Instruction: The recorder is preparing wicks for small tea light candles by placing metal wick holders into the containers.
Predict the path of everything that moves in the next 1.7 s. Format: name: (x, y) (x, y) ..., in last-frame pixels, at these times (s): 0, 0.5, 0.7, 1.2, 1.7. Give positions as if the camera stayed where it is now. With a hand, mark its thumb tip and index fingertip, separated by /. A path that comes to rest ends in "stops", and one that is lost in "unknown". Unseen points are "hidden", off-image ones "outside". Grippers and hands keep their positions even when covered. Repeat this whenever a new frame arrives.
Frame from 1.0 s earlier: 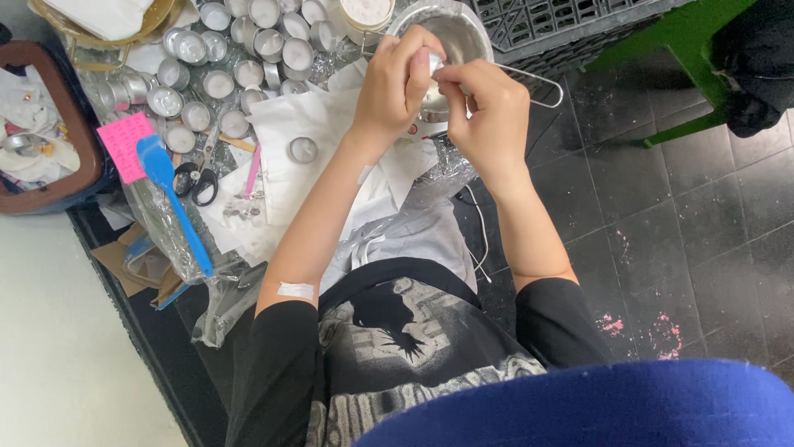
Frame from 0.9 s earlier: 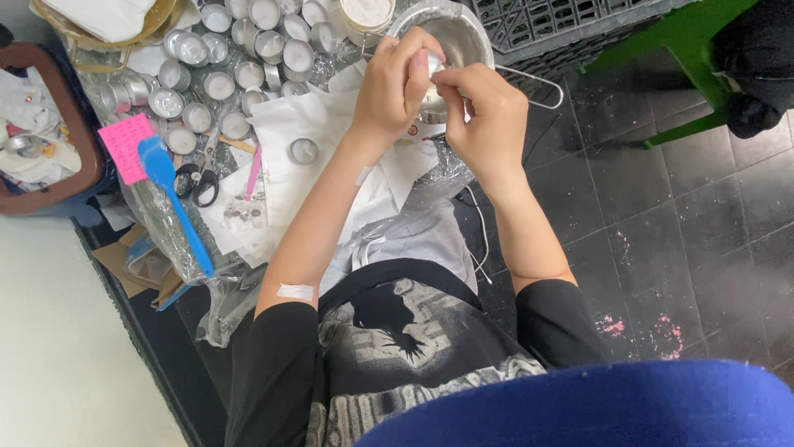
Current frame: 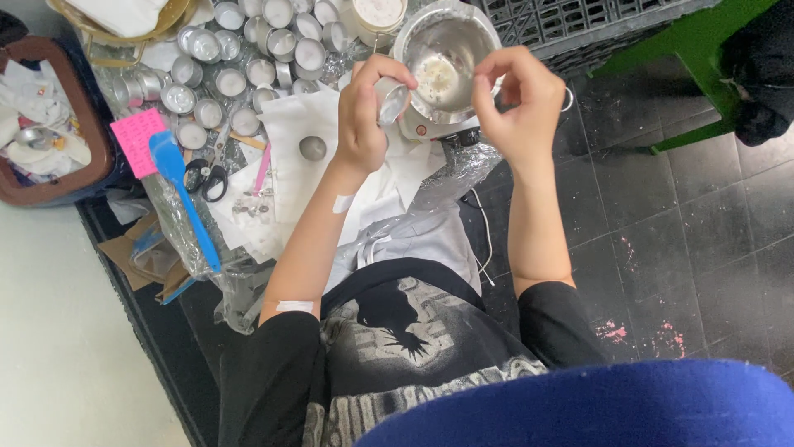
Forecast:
tea light candle in metal cup: (391, 101) (363, 118) (361, 121) (384, 124) (407, 136)
small white candle wick: hidden (472, 53) (475, 49) (481, 37) hidden
left hand: (372, 83)/(409, 86) (325, 106)/(374, 96) (329, 117)/(367, 95) (379, 144)/(378, 93) (393, 159)/(412, 102)
right hand: (477, 77)/(483, 73) (476, 56)/(482, 54) (481, 57)/(485, 52) (487, 44)/(486, 41) (447, 128)/(446, 118)

